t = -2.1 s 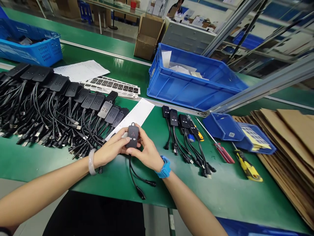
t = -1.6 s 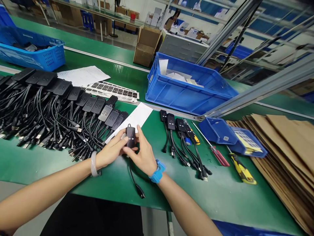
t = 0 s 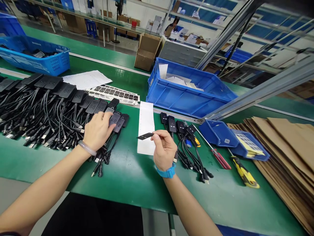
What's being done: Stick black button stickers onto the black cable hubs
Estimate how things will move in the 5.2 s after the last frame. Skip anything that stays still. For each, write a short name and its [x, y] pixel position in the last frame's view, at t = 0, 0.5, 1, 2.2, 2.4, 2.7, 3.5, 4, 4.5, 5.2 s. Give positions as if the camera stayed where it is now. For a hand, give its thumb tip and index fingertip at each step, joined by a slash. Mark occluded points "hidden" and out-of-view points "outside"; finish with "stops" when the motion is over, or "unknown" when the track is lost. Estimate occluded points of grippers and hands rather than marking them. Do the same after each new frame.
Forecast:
black cable hub: [115, 119] [117, 121] [107, 109] [138, 143] [137, 143] [138, 143] [136, 140] [133, 140] hidden hidden
white sticker backing strip: [146, 126] [146, 126] [146, 126] [146, 126] [146, 126] [146, 126] [146, 126] [146, 126] [146, 126] [141, 137]
black button sticker: [145, 136] [138, 136] [144, 137] [138, 143] [138, 143] [138, 144] [136, 139] [133, 139] hidden hidden
left hand: [114, 124]/[111, 117] [117, 129]/[119, 121] [112, 120]/[116, 118] [140, 153]/[141, 142] [140, 152]/[140, 141] [140, 152]/[140, 142] [135, 144]/[136, 142] [136, 144]/[132, 140] [124, 128]/[126, 127] [128, 136]/[129, 133]
right hand: [153, 135]/[151, 135] [146, 135]/[145, 134] [151, 133]/[150, 134] [142, 137]/[144, 136] [142, 137]/[143, 136] [141, 137]/[143, 136] [131, 144]/[138, 128] [133, 145]/[134, 128] unknown

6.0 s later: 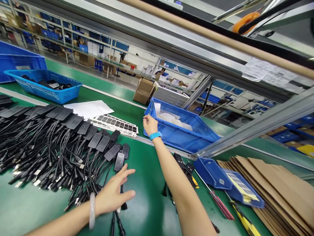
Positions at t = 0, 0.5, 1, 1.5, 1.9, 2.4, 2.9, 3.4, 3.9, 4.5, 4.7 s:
strip of black button stickers: [117, 123] [128, 145] [159, 207] outside outside outside outside outside outside outside outside
left hand: [132, 193]/[134, 171] [129, 190]/[133, 171] [125, 185]/[134, 186] outside outside outside outside outside outside outside outside

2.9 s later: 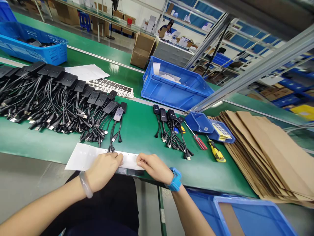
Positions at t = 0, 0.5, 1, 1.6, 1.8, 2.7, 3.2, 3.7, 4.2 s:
strip of black button stickers: [107, 159] [119, 165] [130, 165] [130, 162] [130, 163] [131, 164] [132, 164] [132, 169] [132, 146]
black button sticker: hidden hidden hidden hidden hidden hidden hidden [176, 172] [173, 157]
black button sticker: hidden hidden hidden hidden hidden hidden hidden [165, 172] [165, 151]
black button sticker: hidden hidden hidden hidden hidden hidden hidden [156, 172] [155, 149]
black button sticker: hidden hidden hidden hidden hidden hidden hidden [146, 172] [145, 148]
left hand: [121, 161]/[118, 164] [112, 177]/[112, 176] [115, 166]/[111, 173] [103, 167]/[101, 173] [103, 162]/[100, 169] [106, 166]/[100, 172] [103, 159]/[102, 164] [95, 165]/[98, 146] [99, 138]/[97, 125]
right hand: [138, 162]/[139, 167] [150, 164]/[152, 170] [160, 168]/[164, 173] [160, 164]/[164, 169] [161, 164]/[164, 169] [162, 166]/[163, 170] [164, 163]/[162, 168] [173, 158]/[173, 158] [193, 148]/[192, 149]

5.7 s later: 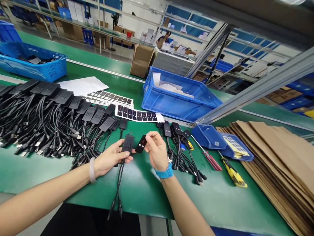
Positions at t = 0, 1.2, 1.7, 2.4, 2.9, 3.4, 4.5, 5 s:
black cable hub: [128, 146] [133, 152] [129, 147] [132, 139] hidden hidden hidden hidden
black cable hub: [123, 123] [123, 123] [123, 123] [123, 123] [123, 123] [123, 123] [124, 135] [133, 143]
black button sticker: [141, 144] [133, 151] [129, 146] [133, 138] hidden hidden hidden hidden
black button sticker: [154, 117] [154, 117] [154, 117] [154, 117] [154, 117] [153, 119] [156, 135] [144, 145]
black button sticker: [149, 116] [149, 116] [149, 116] [149, 116] [149, 116] [148, 118] [146, 122] [146, 122]
left hand: [133, 154]/[133, 144] [136, 162]/[138, 149] [130, 147]/[132, 142] [130, 142]/[132, 135] [125, 147]/[127, 139] [124, 145]/[123, 135] [125, 141]/[122, 129] [137, 152]/[136, 145]
right hand: [147, 135]/[146, 137] [136, 143]/[137, 143] [124, 156]/[130, 134] [132, 147]/[136, 130] [160, 118]/[158, 115] [155, 114]/[154, 113] [161, 128]/[160, 131] [149, 138]/[149, 141]

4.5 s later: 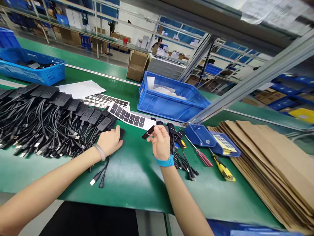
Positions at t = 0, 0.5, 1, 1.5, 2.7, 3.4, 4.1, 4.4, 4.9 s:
black cable hub: [120, 134] [129, 141] [132, 145] [133, 146] [129, 145] [132, 147] [170, 133] stops
black button sticker: [148, 132] [138, 142] [133, 144] [133, 145] [129, 144] [132, 146] [170, 133] stops
left hand: [122, 141]/[119, 129] [132, 149]/[131, 144] [134, 157]/[135, 144] [135, 155]/[135, 145] [132, 146]/[130, 143] [129, 144]/[133, 139] [133, 136]/[132, 125] [133, 136]/[130, 124] [133, 135]/[130, 124]
right hand: [154, 127]/[154, 130] [143, 137]/[144, 139] [135, 142]/[137, 142] [134, 142]/[138, 139] [129, 149]/[129, 134] [127, 152]/[130, 134] [145, 120]/[145, 120] stops

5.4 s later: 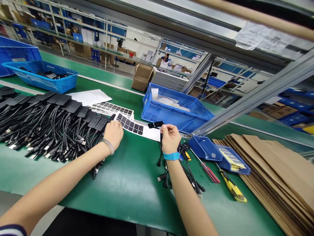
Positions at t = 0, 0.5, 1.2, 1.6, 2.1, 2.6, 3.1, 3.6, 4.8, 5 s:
black cable hub: [113, 132] [116, 134] [127, 148] [132, 152] [132, 152] [133, 153] [131, 149] [133, 145] [189, 154] [189, 154]
black button sticker: [156, 125] [147, 139] [138, 145] [133, 148] [133, 149] [134, 151] [131, 147] [134, 144] [189, 154] [189, 154]
left hand: [122, 133]/[120, 127] [119, 139]/[117, 129] [131, 160]/[133, 149] [137, 163]/[138, 152] [136, 159]/[140, 152] [137, 160]/[137, 156] [131, 150]/[131, 145] [125, 139]/[128, 141] [135, 146]/[133, 135] [135, 146]/[134, 134]
right hand: [163, 125]/[164, 128] [154, 140]/[154, 140] [143, 143]/[145, 145] [136, 146]/[138, 147] [136, 147]/[138, 148] [137, 147]/[140, 146] [129, 153]/[130, 139] [127, 153]/[140, 134] [143, 130]/[144, 130] [152, 125]/[151, 125]

